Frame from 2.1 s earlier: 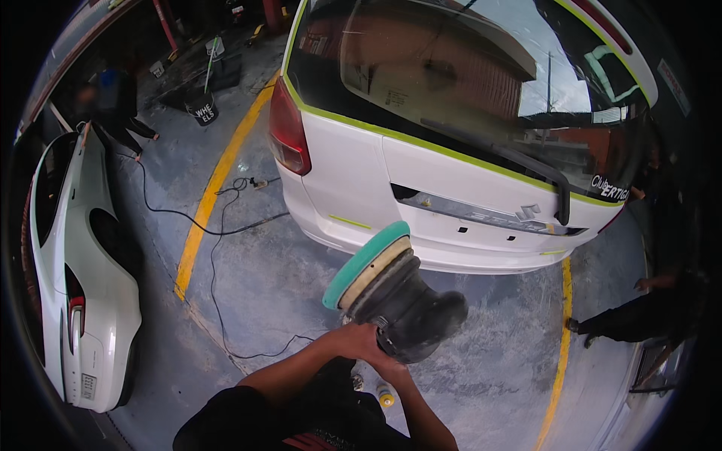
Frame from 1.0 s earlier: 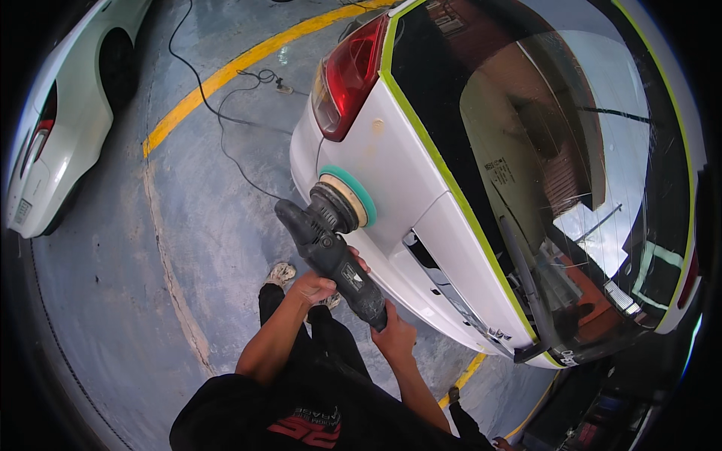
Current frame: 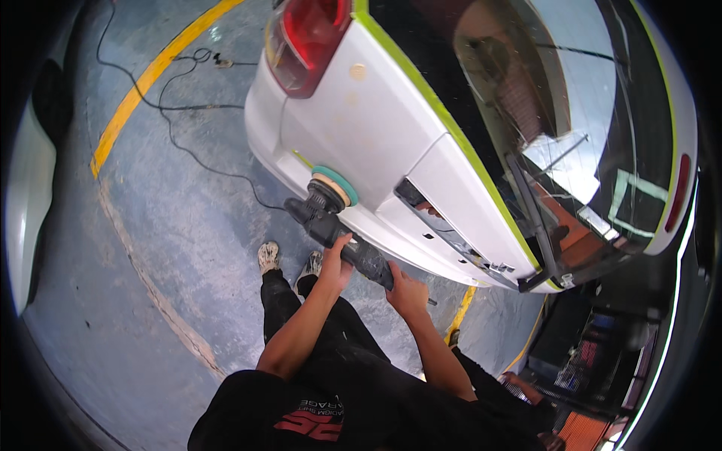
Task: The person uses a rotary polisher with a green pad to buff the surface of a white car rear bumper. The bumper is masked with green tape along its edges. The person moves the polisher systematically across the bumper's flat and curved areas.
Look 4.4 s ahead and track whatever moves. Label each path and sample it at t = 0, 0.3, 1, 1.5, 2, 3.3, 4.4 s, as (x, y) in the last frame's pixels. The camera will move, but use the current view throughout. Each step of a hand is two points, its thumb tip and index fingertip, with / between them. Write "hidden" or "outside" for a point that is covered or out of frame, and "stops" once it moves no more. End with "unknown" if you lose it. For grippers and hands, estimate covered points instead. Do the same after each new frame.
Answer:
black rotary polisher with green pad: (333, 225) (369, 239) (446, 265) (441, 265) (357, 224) (335, 181) (320, 173)
left hand: (346, 237)/(346, 234) (400, 297)/(402, 257) (467, 316)/(468, 290) (462, 319)/(458, 290) (372, 244)/(315, 213) (386, 194)/(289, 127) (333, 166)/(268, 135)
right hand: (389, 288)/(392, 264) (379, 307)/(394, 288) (434, 306)/(442, 292) (431, 324)/(439, 300) (386, 296)/(414, 252) (347, 304)/(381, 251) (358, 292)/(390, 230)

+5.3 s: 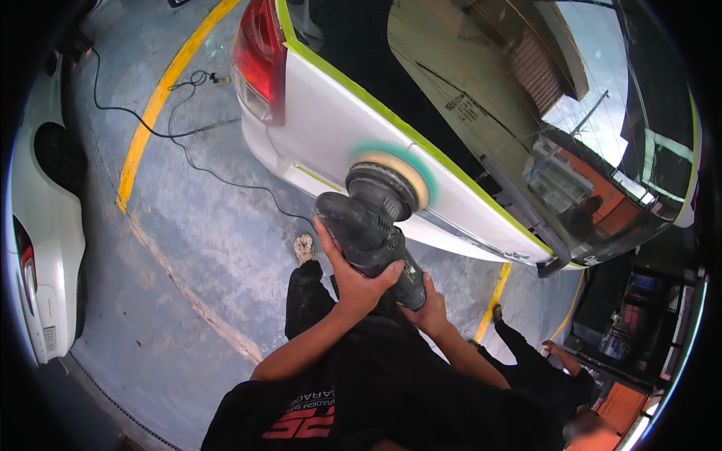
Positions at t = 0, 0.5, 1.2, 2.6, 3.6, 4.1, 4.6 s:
black rotary polisher with green pad: (375, 231) (421, 254) (433, 255) (478, 256) (348, 202) (422, 231) (384, 207)
left hand: (384, 254)/(304, 214) (446, 282)/(372, 248) (458, 291)/(394, 253) (461, 312)/(455, 261) (386, 269)/(393, 240) (399, 272)/(404, 230) (403, 281)/(415, 250)
right hand: (395, 300)/(413, 264) (435, 321)/(460, 286) (424, 324)/(452, 287) (405, 301)/(429, 282) (341, 258)/(375, 235) (360, 247)/(380, 234) (362, 268)/(398, 247)

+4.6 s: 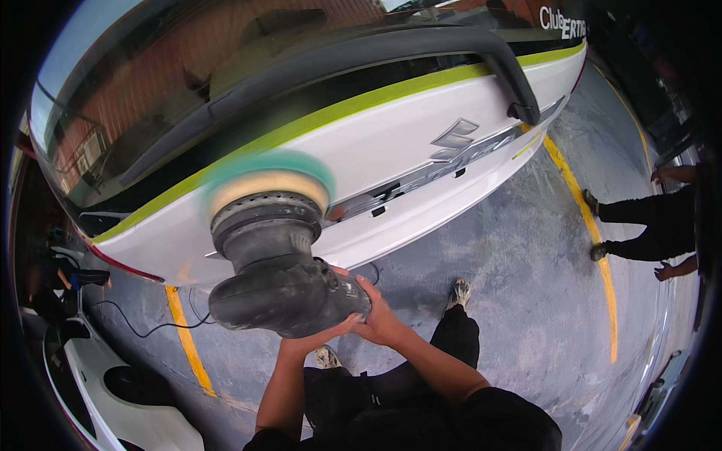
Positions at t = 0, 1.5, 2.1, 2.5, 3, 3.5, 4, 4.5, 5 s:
black rotary polisher with green pad: (276, 265) (413, 239) (433, 240) (383, 276) (362, 283) (341, 268) (385, 255) (290, 297) (395, 254)
left hand: (359, 319)/(340, 276) (485, 287)/(485, 254) (496, 279)/(496, 251) (457, 308)/(436, 273) (445, 316)/(422, 279) (382, 327)/(364, 293) (400, 314)/(381, 276) (342, 327)/(322, 293) (401, 313)/(381, 274)
right hand: (342, 328)/(357, 277) (454, 322)/(462, 266) (474, 311)/(474, 260) (434, 332)/(441, 279) (426, 336)/(436, 284) (368, 333)/(382, 291) (391, 321)/(393, 284) (343, 329)/(349, 282) (385, 318)/(389, 284)

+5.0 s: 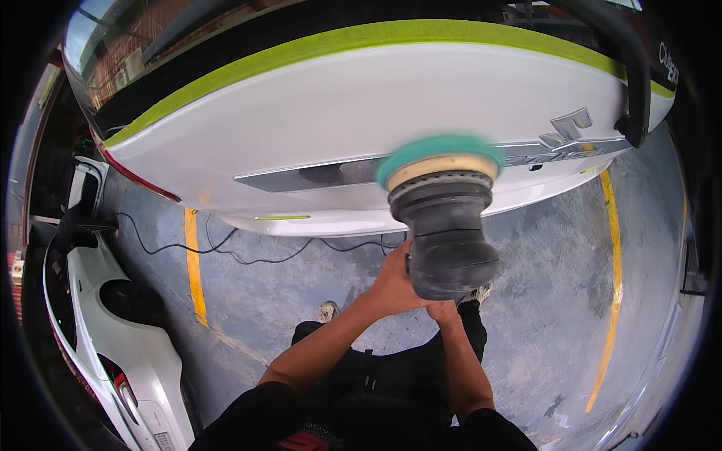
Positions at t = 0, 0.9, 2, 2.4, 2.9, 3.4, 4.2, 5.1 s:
black rotary polisher with green pad: (447, 231) (435, 219) (593, 185) (541, 206) (526, 196) (526, 184) (596, 184) (629, 177)
left hand: (441, 297)/(430, 249) (462, 282)/(468, 253) (602, 236)/(592, 198) (548, 268)/(538, 221) (546, 280)/(536, 243) (562, 277)/(560, 258) (617, 253)/(611, 219) (653, 231)/(640, 183)
right hand: (414, 295)/(427, 260) (441, 287)/(445, 244) (557, 252)/(536, 226) (501, 285)/(487, 255) (510, 306)/(490, 273) (517, 308)/(498, 260) (590, 268)/(575, 240) (613, 255)/(594, 234)

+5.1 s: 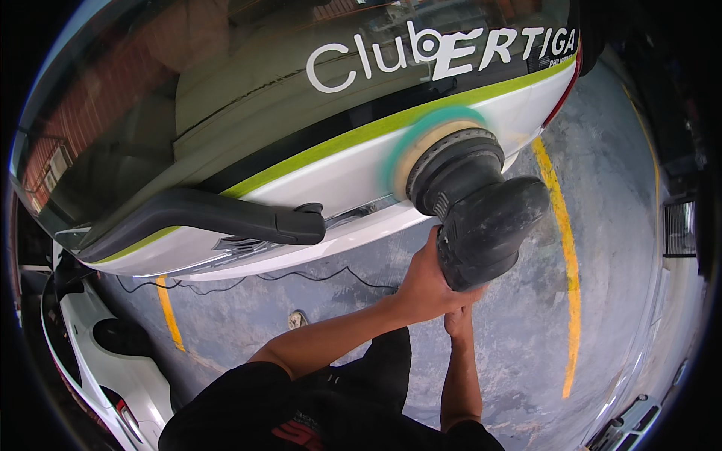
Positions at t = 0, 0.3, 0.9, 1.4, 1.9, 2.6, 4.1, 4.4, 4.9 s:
black rotary polisher with green pad: (474, 209) (427, 220) (504, 194) (502, 190) (493, 187) (457, 194) (362, 256) (460, 202) (417, 212)
left hand: (485, 286)/(464, 227) (456, 304)/(441, 247) (510, 268)/(487, 216) (506, 265)/(484, 214) (515, 260)/(492, 215) (490, 267)/(482, 242) (431, 298)/(427, 268) (487, 272)/(463, 227) (473, 278)/(465, 250)
right hand: (448, 301)/(447, 268) (433, 310)/(439, 268) (476, 297)/(462, 261) (467, 291)/(445, 263) (481, 291)/(461, 257) (460, 302)/(436, 276) (416, 317)/(406, 270) (448, 295)/(432, 264) (447, 302)/(428, 259)

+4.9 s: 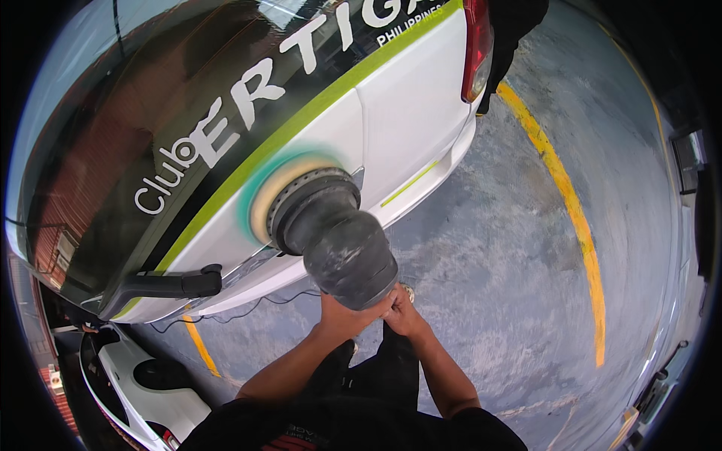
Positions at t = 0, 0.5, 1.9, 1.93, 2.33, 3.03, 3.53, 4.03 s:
black rotary polisher with green pad: (333, 237) (356, 211) (473, 157) (468, 160) (367, 264) (223, 312) (175, 327) (174, 329)
left hand: (391, 296)/(377, 269) (406, 285)/(383, 255) (472, 237)/(437, 185) (467, 240)/(433, 187) (379, 308)/(369, 277) (235, 357)/(224, 324) (169, 362)/(167, 329) (164, 341)/(171, 335)
right hand: (380, 317)/(370, 273) (387, 312)/(370, 287) (451, 270)/(439, 240) (444, 273)/(434, 242) (392, 300)/(395, 263) (260, 349)/(268, 301) (225, 354)/(224, 335) (213, 355)/(217, 338)

